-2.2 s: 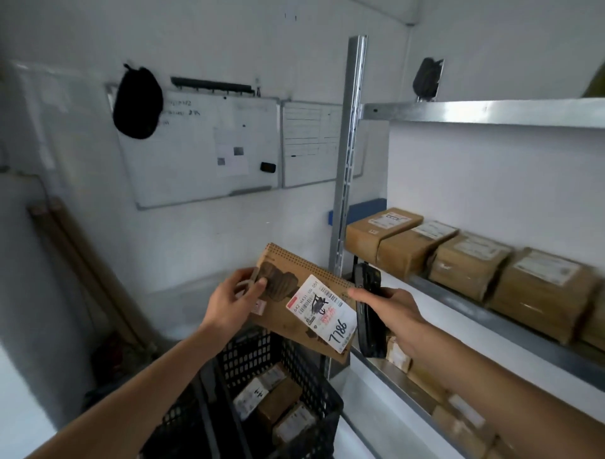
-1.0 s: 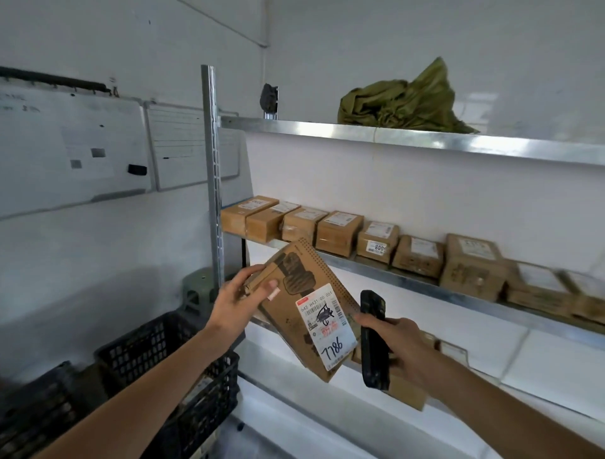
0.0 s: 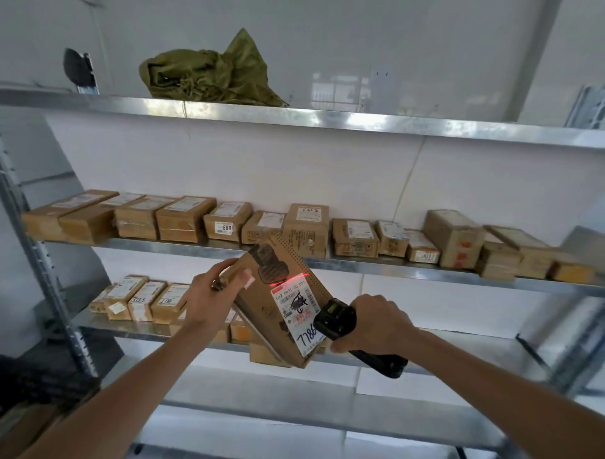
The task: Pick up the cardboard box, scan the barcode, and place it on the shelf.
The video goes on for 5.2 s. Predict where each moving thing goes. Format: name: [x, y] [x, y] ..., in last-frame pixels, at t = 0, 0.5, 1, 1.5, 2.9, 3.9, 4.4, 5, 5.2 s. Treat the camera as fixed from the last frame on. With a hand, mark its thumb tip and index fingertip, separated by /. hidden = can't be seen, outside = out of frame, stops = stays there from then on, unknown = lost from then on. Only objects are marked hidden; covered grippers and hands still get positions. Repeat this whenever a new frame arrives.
printed cardboard box labeled 7786: [279, 300] [293, 299] [320, 304] [382, 322] [376, 320] [393, 316] [378, 326] [359, 340] [353, 338]
black handheld barcode scanner: [359, 339] [378, 347] [395, 362] [449, 361] [403, 351] [415, 349] [402, 359] [386, 369] [380, 363]
left hand: [247, 266]/[239, 260] [259, 267]/[254, 261] [284, 271]/[277, 266] [353, 308]/[332, 297] [380, 335]/[346, 313] [385, 326]/[365, 319] [372, 340]/[358, 334] [356, 354]/[338, 357] [351, 349]/[335, 355]
right hand: [330, 345]/[348, 324] [351, 356]/[368, 330] [363, 361]/[376, 351] [421, 354]/[429, 349] [386, 343]/[394, 329] [399, 345]/[403, 324] [386, 356]/[389, 334] [370, 373]/[369, 346] [365, 366]/[363, 339]

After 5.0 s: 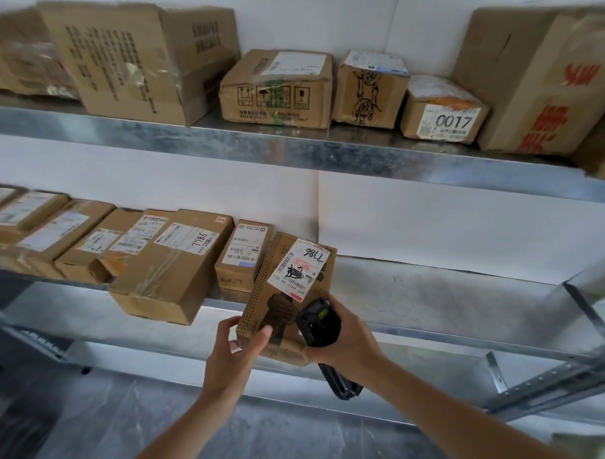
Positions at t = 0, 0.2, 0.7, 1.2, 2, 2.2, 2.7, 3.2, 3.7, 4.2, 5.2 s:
printed cardboard box labeled 7786: [287, 295] [280, 290] [280, 270] [278, 272] hidden hidden hidden hidden hidden hidden hidden
black handheld barcode scanner: [330, 347] [323, 333] [321, 304] [336, 307] outside outside outside outside outside outside outside
left hand: [268, 326]/[248, 320] [264, 314]/[247, 316] [265, 284]/[247, 282] [251, 279]/[233, 282] outside unknown
right hand: [298, 354]/[309, 303] [294, 340]/[302, 290] [296, 307]/[303, 275] [310, 309]/[318, 276] outside unknown

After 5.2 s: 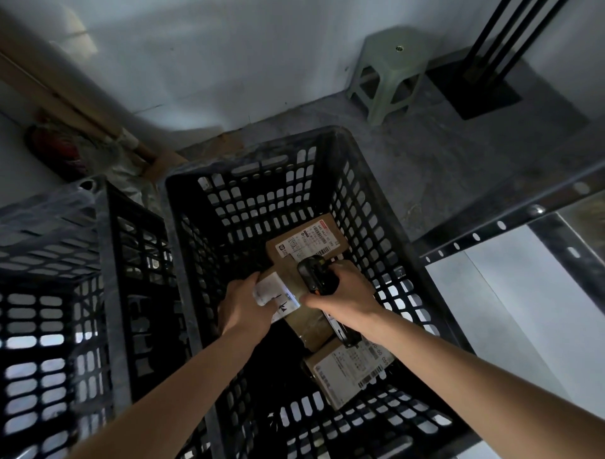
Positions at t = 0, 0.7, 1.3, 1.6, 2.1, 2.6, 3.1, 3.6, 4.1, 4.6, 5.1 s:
small box with handwritten white and blue label: [272, 297] [283, 298] [288, 284] [290, 272] [324, 303] hidden hidden hidden hidden hidden hidden
black handheld barcode scanner: [328, 299] [336, 304] [332, 299] [343, 294] [426, 373] hidden hidden hidden hidden hidden hidden
left hand: [278, 298]/[258, 273] [280, 273]/[271, 246] [270, 266]/[265, 257] [270, 256]/[266, 237] [280, 293]/[292, 278] unknown
right hand: [306, 301]/[315, 290] [310, 304]/[315, 281] [303, 292]/[305, 276] [312, 280]/[313, 273] [364, 334]/[362, 317] unknown

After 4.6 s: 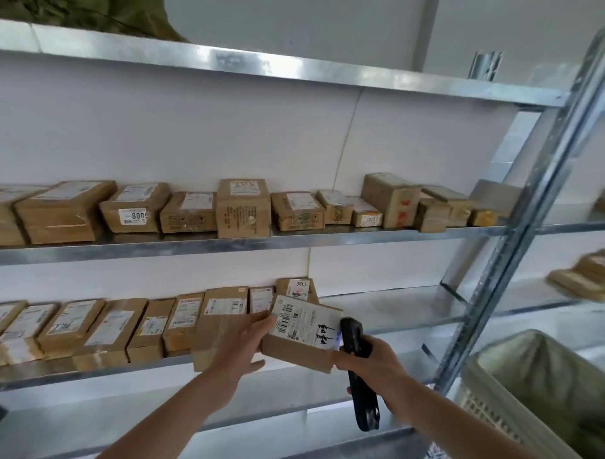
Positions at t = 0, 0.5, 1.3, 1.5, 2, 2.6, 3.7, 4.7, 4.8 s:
small box with handwritten white and blue label: [302, 332] [395, 304] [394, 273] [397, 272] [401, 271] [393, 272] [351, 293] [334, 298] [334, 296]
black handheld barcode scanner: [359, 373] [459, 335] [469, 281] [470, 279] [467, 274] [459, 284] [373, 303] [351, 307] [351, 306]
left hand: [275, 317]/[276, 314] [372, 291]/[367, 285] [373, 259]/[367, 257] [375, 259]/[369, 256] [380, 257]/[372, 254] [371, 259]/[360, 253] [364, 299]/[345, 300] [330, 299]/[324, 295] [329, 298]/[324, 294]
right hand: [326, 363]/[333, 356] [425, 332]/[435, 321] [449, 300]/[451, 268] [453, 299]/[451, 267] [450, 296]/[448, 266] [436, 300]/[440, 274] [361, 308]/[356, 293] [339, 309]/[338, 294] [338, 308]/[338, 293]

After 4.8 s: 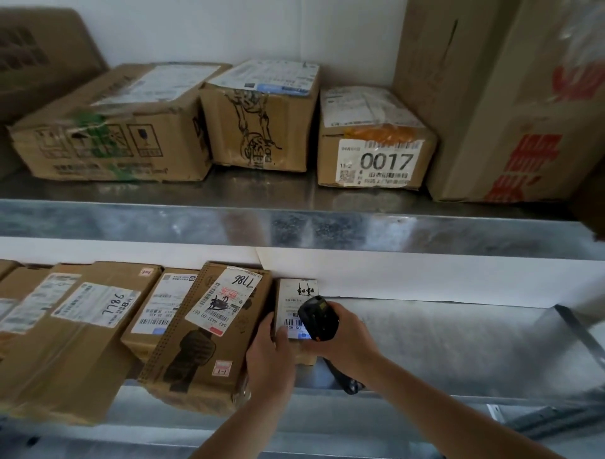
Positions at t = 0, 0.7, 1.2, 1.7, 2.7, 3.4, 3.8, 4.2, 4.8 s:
small box with handwritten white and blue label: [296, 318] [261, 365] stops
black handheld barcode scanner: [330, 344] [299, 354] hidden hidden outside outside outside outside outside
left hand: [280, 324]/[278, 309] [191, 310]/[191, 285] unknown
right hand: [298, 345]/[313, 308] [241, 368]/[260, 305] unknown

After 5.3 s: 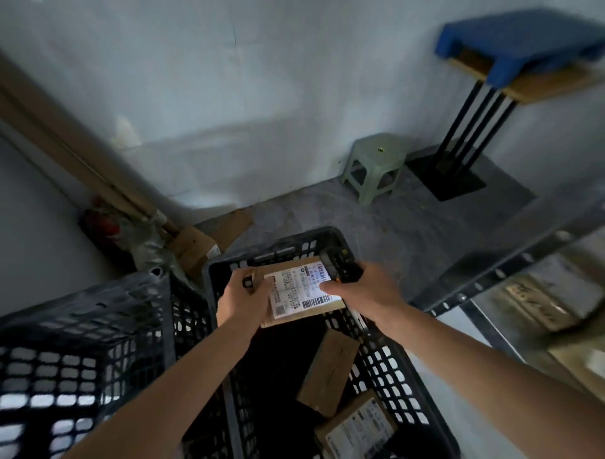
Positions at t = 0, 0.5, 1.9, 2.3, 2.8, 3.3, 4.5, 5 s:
flat cardboard box with red-cornered label: [301, 290] [388, 359] hidden hidden hidden hidden hidden hidden
black handheld barcode scanner: [352, 287] outside hidden hidden hidden hidden hidden hidden
left hand: [267, 275]/[256, 267] [301, 370]/[288, 340] unknown
right hand: [322, 289]/[332, 282] [532, 456]/[590, 405] unknown

